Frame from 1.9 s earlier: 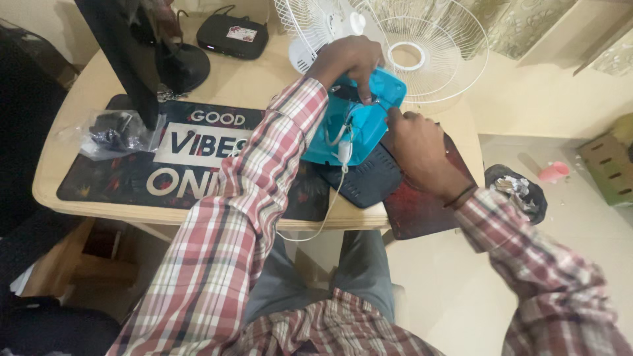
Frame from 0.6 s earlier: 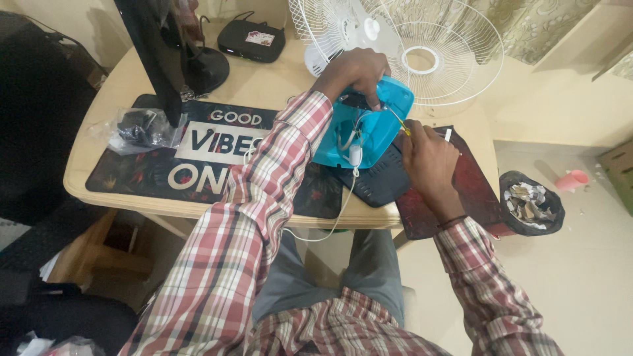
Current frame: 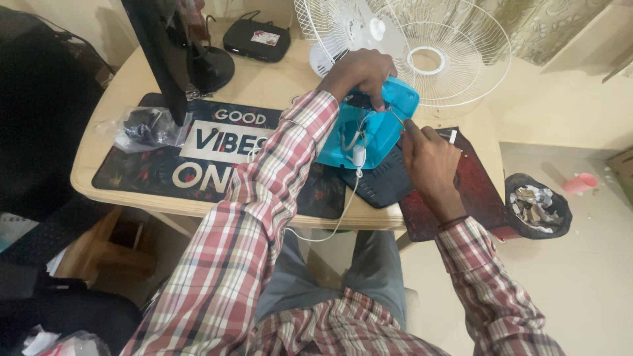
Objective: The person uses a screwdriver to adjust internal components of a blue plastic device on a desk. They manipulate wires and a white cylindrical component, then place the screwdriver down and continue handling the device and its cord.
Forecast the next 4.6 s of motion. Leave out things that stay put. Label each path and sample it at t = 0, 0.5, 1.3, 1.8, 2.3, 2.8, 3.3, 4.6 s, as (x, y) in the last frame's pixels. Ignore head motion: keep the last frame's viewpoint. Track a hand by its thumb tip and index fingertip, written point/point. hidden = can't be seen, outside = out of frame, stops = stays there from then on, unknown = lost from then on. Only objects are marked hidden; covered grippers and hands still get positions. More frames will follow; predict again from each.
right hand: (405, 134)/(406, 121) (407, 139)/(410, 126) (407, 135)/(409, 124) (406, 131)/(411, 134) (405, 132)/(415, 134) (405, 129)/(395, 136) (410, 130)/(397, 133) (401, 139)/(399, 122)

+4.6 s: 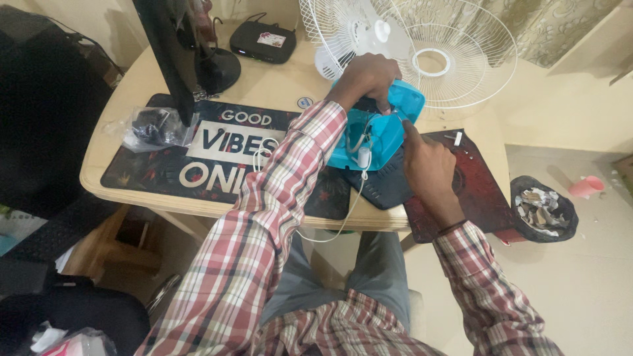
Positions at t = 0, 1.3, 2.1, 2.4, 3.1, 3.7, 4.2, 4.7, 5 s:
yellow-handled screwdriver: (404, 121) (400, 134) (410, 122) stops

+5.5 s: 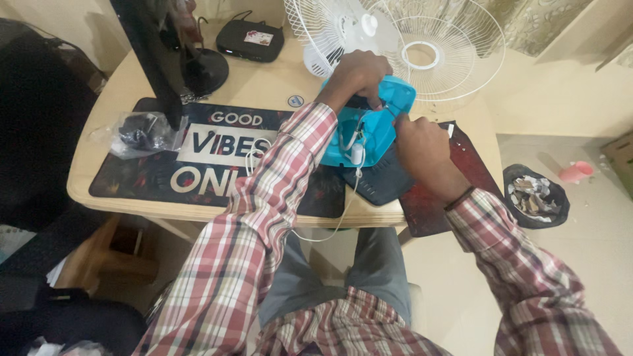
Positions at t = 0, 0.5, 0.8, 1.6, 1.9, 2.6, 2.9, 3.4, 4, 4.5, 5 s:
right hand: (397, 130)/(407, 128) (401, 127)/(388, 132) (400, 129)/(385, 128) (395, 134)/(396, 120) (396, 136)/(399, 120) (396, 136)/(398, 121) (396, 136)/(398, 120) (405, 140)/(403, 116) (399, 130)/(404, 126) (398, 122)/(380, 124) (407, 125)/(404, 122)

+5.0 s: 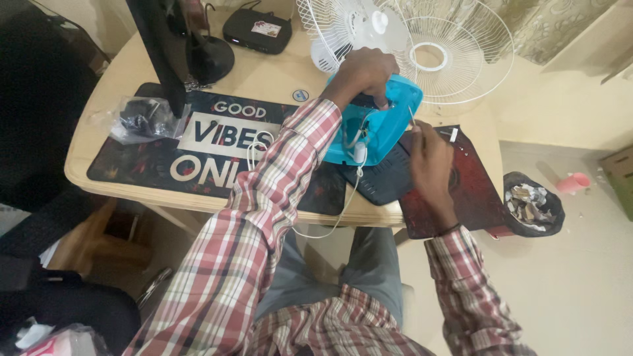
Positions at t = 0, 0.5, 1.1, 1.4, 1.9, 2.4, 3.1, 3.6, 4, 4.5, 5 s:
yellow-handled screwdriver: (413, 122) (403, 119) (403, 118) (401, 119) (398, 126) (412, 119) (406, 116) (399, 114) (401, 117) (400, 124) (399, 127)
right hand: (416, 126)/(414, 122) (404, 131)/(407, 118) (408, 137)/(412, 121) (402, 124)/(398, 125) (402, 123)/(394, 125) (415, 126)/(409, 123) (408, 132)/(412, 111) (411, 135)/(412, 111) (401, 127)/(408, 127) (407, 127)/(390, 129) (407, 128)/(389, 127)

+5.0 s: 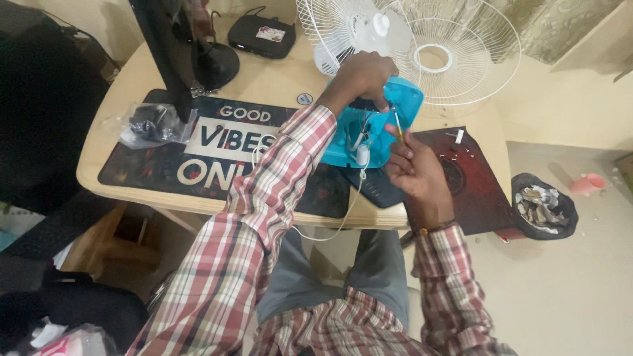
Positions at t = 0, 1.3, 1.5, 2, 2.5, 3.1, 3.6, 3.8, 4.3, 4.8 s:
yellow-handled screwdriver: (400, 130) (402, 118) (404, 118) (401, 119) (399, 125) (394, 128) (429, 126) (404, 127) stops
left hand: (381, 113)/(383, 85) (379, 114)/(382, 83) (379, 113)/(379, 88) (380, 113)/(387, 80) (384, 113)/(389, 79) (382, 113)/(387, 81) (367, 99)/(369, 65) (358, 103)/(357, 64) (360, 109)/(354, 85) (360, 108)/(352, 85)
right hand: (408, 130)/(390, 129) (409, 135)/(415, 119) (411, 132)/(416, 124) (402, 127)/(411, 131) (403, 126)/(400, 139) (397, 127)/(398, 136) (425, 131)/(432, 122) (405, 136)/(408, 123) (403, 131)/(407, 119) (405, 131)/(409, 119)

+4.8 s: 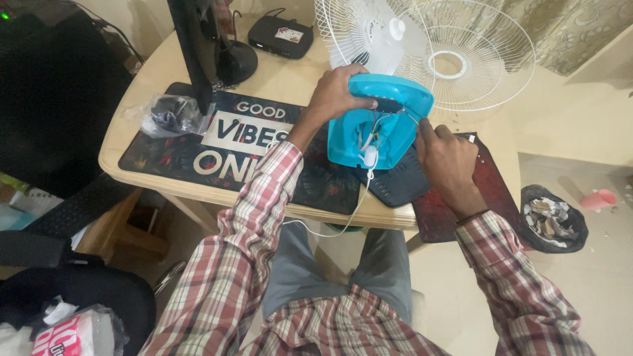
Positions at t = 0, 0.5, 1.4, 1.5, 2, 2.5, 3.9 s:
yellow-handled screwdriver: (417, 123) (417, 124) (420, 123) (417, 124) (413, 129) (439, 131) (412, 121)
left hand: (374, 106)/(368, 83) (376, 107)/(370, 83) (386, 106)/(379, 83) (385, 107)/(378, 82) (381, 108)/(374, 85) (379, 104)/(380, 54) (394, 114)/(407, 80)
right hand: (419, 132)/(423, 120) (418, 132)/(424, 126) (418, 121)/(417, 132) (418, 124)/(411, 136) (416, 126)/(414, 132) (434, 134)/(434, 137) (417, 133)/(420, 133)

